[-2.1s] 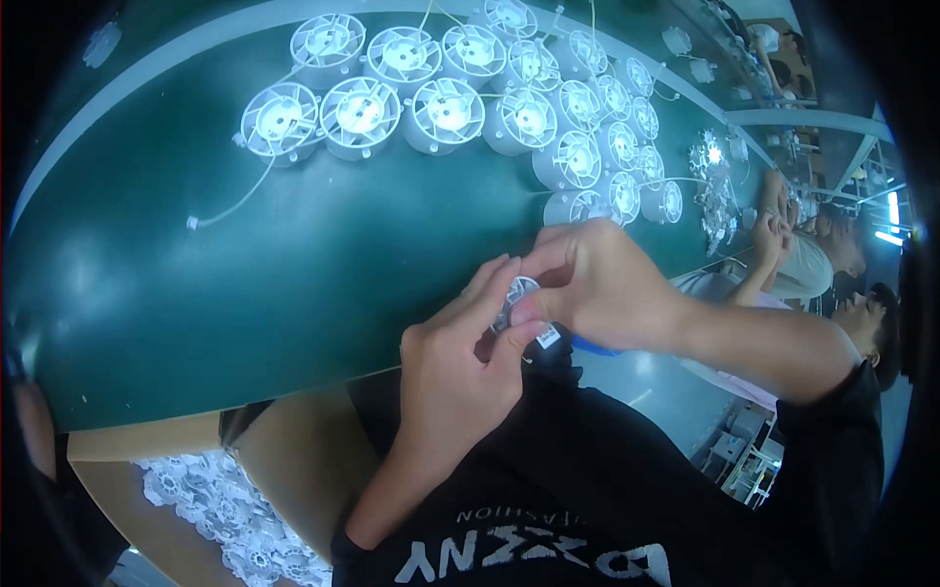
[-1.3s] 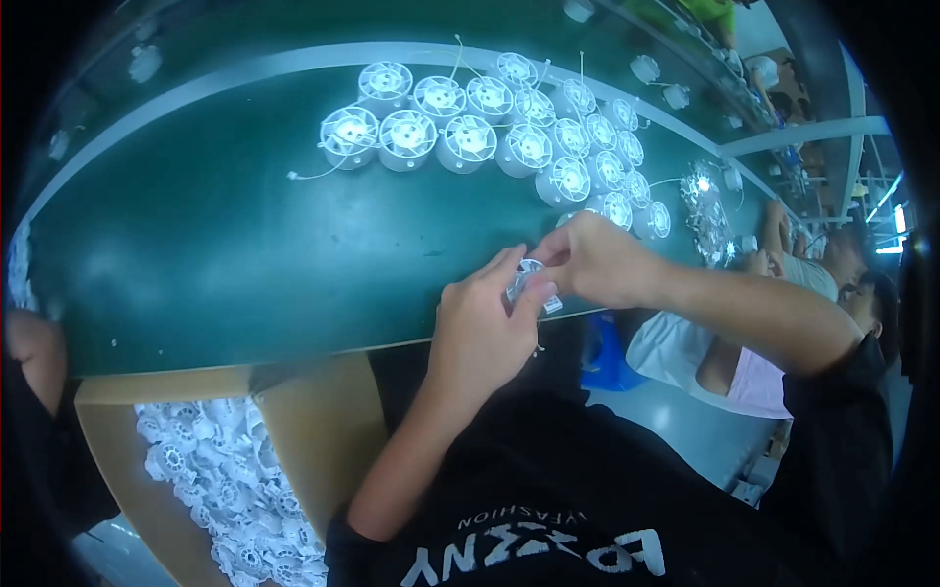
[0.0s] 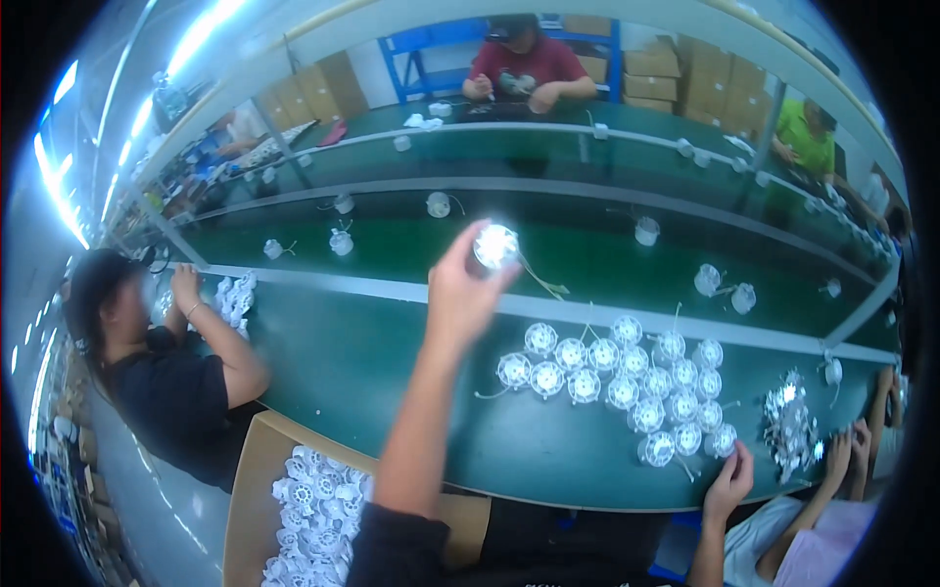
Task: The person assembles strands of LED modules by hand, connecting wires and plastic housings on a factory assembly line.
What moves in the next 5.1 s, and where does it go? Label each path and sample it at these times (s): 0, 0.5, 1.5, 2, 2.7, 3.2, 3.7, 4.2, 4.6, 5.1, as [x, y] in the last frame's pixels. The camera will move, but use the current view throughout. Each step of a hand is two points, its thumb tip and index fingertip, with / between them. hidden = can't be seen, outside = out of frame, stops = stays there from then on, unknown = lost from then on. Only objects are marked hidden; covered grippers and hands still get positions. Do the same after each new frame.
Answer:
white round housing with LED module: [496, 247] [597, 325] stops
white round housing with yellow wire: [438, 204] [438, 204] [658, 355] [628, 471] [584, 452] [579, 444] stops
star-shaped LED module with wire: hidden hidden hidden hidden hidden hidden hidden hidden [782, 409] [625, 540]
left hand: [509, 284]/[485, 236] [390, 228]/[382, 206] [639, 392]/[660, 326] [625, 494]/[633, 450] [579, 473]/[581, 438] [565, 479]/[575, 457] [579, 502]/[590, 483] [567, 499]/[581, 487] [598, 516]/[614, 499] [600, 525]/[621, 489]
right hand: [735, 458]/[740, 442] [726, 486]/[736, 475] [730, 475]/[737, 464] [641, 494]/[647, 490] [724, 483]/[729, 468] [767, 438]/[767, 422] [783, 417]/[783, 404] [794, 404]/[795, 389] [789, 431]/[794, 414] [689, 515]/[693, 509]

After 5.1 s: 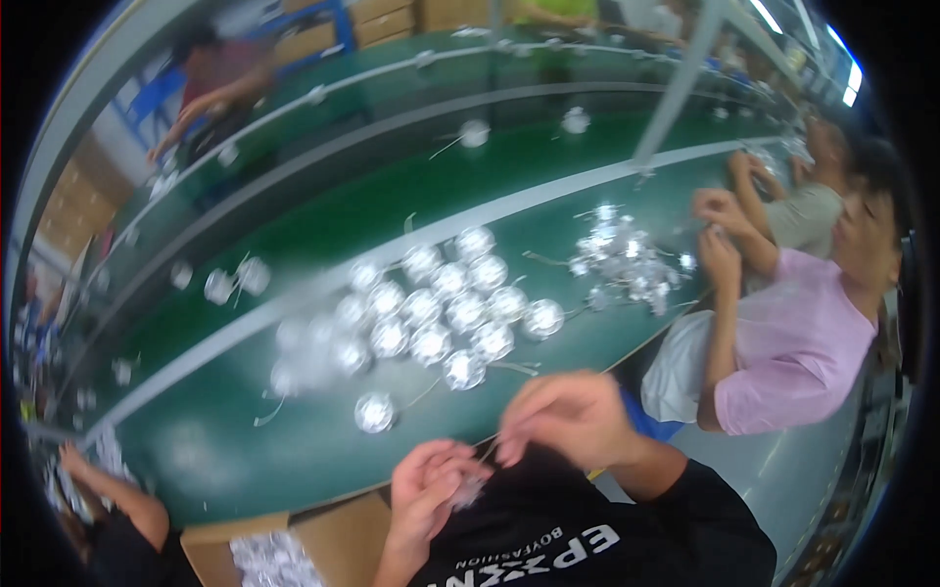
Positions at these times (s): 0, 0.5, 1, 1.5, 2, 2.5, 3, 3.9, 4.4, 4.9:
star-shaped LED module with wire: [468, 489] [467, 454] [482, 448] [461, 454] [463, 452] [473, 435] [553, 330] [578, 351] stops
left hand: [447, 479]/[446, 433] [476, 464]/[469, 437] [481, 457]/[474, 439] [454, 452]/[453, 440] [440, 449]/[447, 437] [440, 446]/[444, 432] [350, 471]/[352, 459] [337, 474]/[334, 466] [338, 459]/[335, 454] unknown
right hand: [515, 437]/[508, 432] [539, 439]/[532, 429] [538, 430]/[518, 418] [490, 458]/[467, 444] [490, 448]/[483, 440] [500, 429]/[498, 424] [575, 340]/[573, 334] [583, 355]/[582, 355] [581, 357]/[582, 357] [579, 353]/[581, 348]

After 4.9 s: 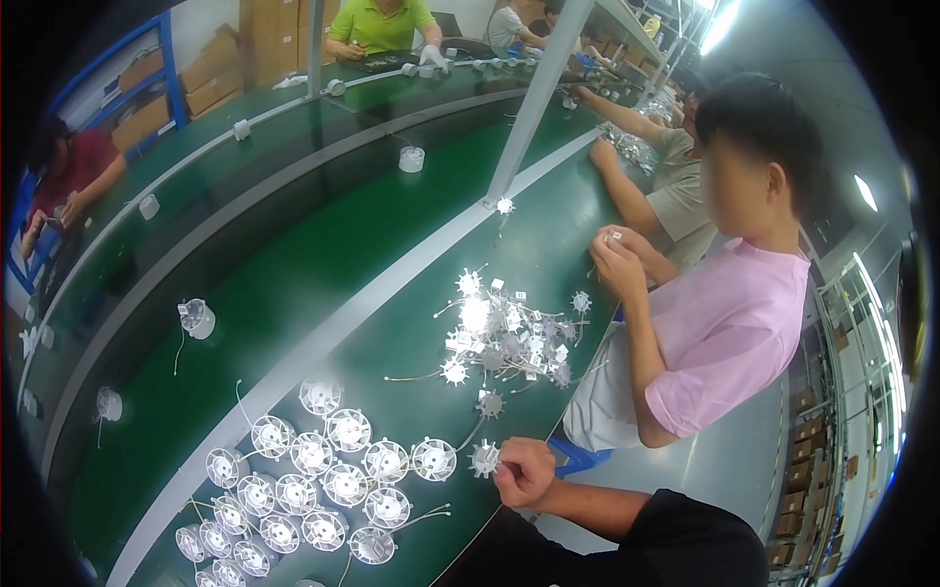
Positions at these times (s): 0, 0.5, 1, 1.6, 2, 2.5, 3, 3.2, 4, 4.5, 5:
star-shaped LED module with wire: [483, 459] [468, 460] [479, 440] hidden hidden hidden [493, 405] [478, 410] [493, 432] [479, 432] [473, 422]
white round plastic housing: [411, 158] [411, 158] [411, 158] [411, 158] [411, 158] [411, 158] [411, 158] [411, 158] [411, 158] [292, 358] [374, 461]
right hand: [490, 462]/[491, 460] [485, 462]/[481, 458] [369, 432]/[330, 429] [364, 425]/[326, 407] [371, 408]/[356, 405] [374, 392]/[359, 386] [481, 401]/[470, 390] [498, 415]/[489, 402] [508, 442]/[500, 430] [347, 328]/[333, 334] [493, 430]/[483, 425]

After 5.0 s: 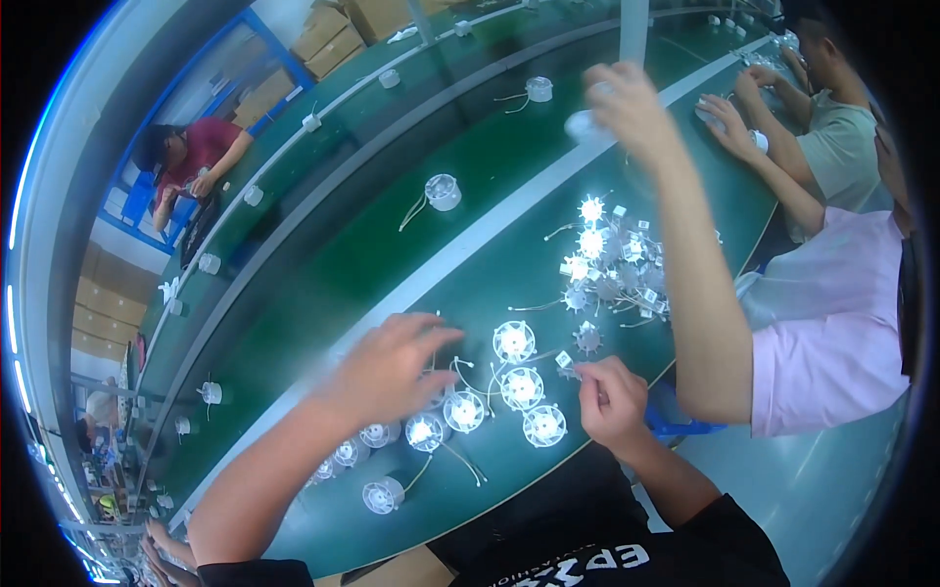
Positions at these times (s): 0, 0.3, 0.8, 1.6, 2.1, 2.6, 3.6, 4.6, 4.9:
white round housing with yellow wire: [383, 496] [383, 496] [383, 496] [383, 496] [383, 496] [383, 496] [383, 496] [383, 496] [405, 530]
star-shaped LED module with wire: [568, 365] [572, 375] [566, 377] hidden hidden [543, 397] [518, 421] [483, 449] [483, 449]
white round plastic housing: [435, 387] [426, 385] [416, 391] [416, 391] [416, 391] hidden hidden hidden hidden
white round plastic housing: [543, 426] [543, 426] [543, 426] [543, 426] [543, 426] [528, 430] [525, 257] hidden hidden
left hand: [439, 380]/[450, 338] [493, 424]/[511, 388] [497, 428]/[513, 398] [399, 508]/[389, 473] [509, 490]/[518, 461] [526, 450]/[524, 434] [503, 293]/[514, 253] [391, 524]/[362, 500] [421, 537]/[385, 515]
right hand: [588, 378]/[576, 371] [589, 376]/[579, 367] [584, 373]/[581, 361] [446, 389]/[411, 386] [472, 363]/[453, 369] [572, 381]/[562, 371] [551, 411]/[541, 405] [557, 569]/[544, 580] [485, 564]/[458, 563]

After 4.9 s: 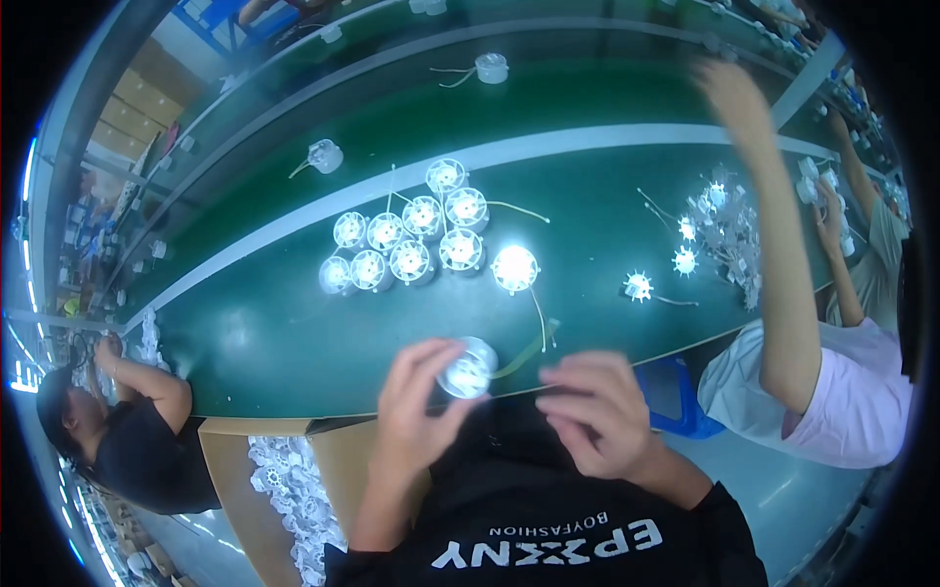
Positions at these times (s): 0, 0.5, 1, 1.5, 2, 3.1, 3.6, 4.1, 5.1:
white round housing with yellow wire: [466, 368] [466, 378] [480, 350] [480, 350] [480, 350] [480, 350] [480, 350] [467, 358] [512, 403]
star-shaped LED module with wire: [637, 286] [622, 320] [605, 352] [528, 417] [527, 408] [524, 401] [516, 400] [549, 405] [544, 377]
left hand: [469, 387]/[453, 341] [486, 401]/[469, 357] [495, 428]/[493, 387] [520, 458]/[519, 404] [518, 449]/[508, 397] [509, 430]/[513, 394] [512, 432]/[504, 392] [472, 376]/[454, 332] [527, 429]/[509, 373]
right hand: [553, 431]/[536, 418] [504, 253]/[480, 234] [554, 361]/[531, 322] [550, 439]/[539, 410] [550, 411]/[548, 404] [548, 405]/[542, 400] [550, 405]/[542, 399] [573, 405]/[569, 401] [558, 400]/[554, 388]

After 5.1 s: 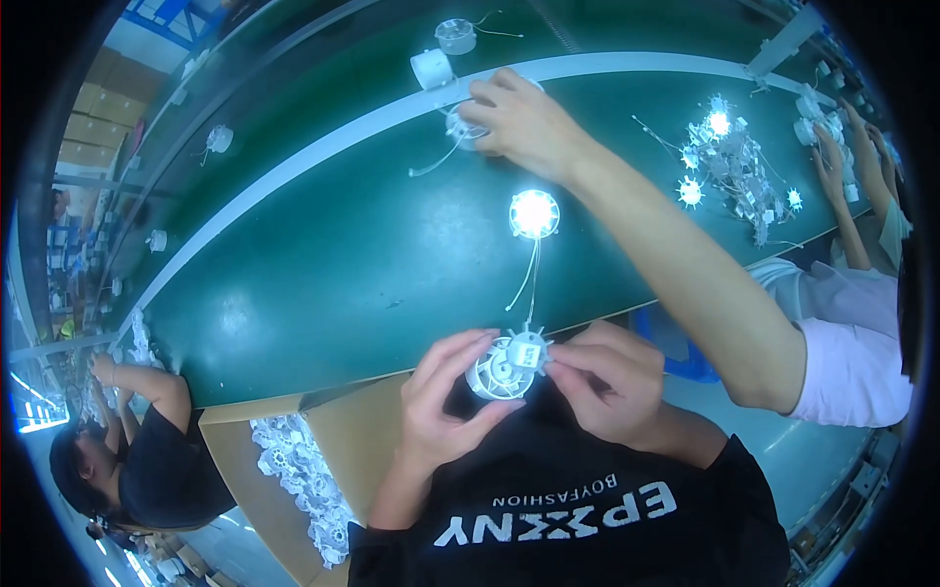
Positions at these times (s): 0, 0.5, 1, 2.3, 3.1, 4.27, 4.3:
white round housing with yellow wire: [499, 370] [508, 356] [534, 346] [610, 292] [457, 60] hidden hidden
star-shaped LED module with wire: [527, 352] [519, 355] [536, 350] [608, 299] [458, 60] hidden hidden
left hand: [518, 397]/[493, 338] [524, 383]/[503, 331] [546, 376]/[528, 341] [599, 319]/[597, 278] [443, 65]/[441, 49] [343, 114]/[336, 81] [338, 115]/[331, 82]
right hand: [550, 366]/[544, 356] [556, 357]/[550, 349] [575, 348]/[576, 334] [631, 316]/[618, 275] [669, 227]/[665, 214] [678, 228]/[674, 219] [677, 228]/[673, 220]

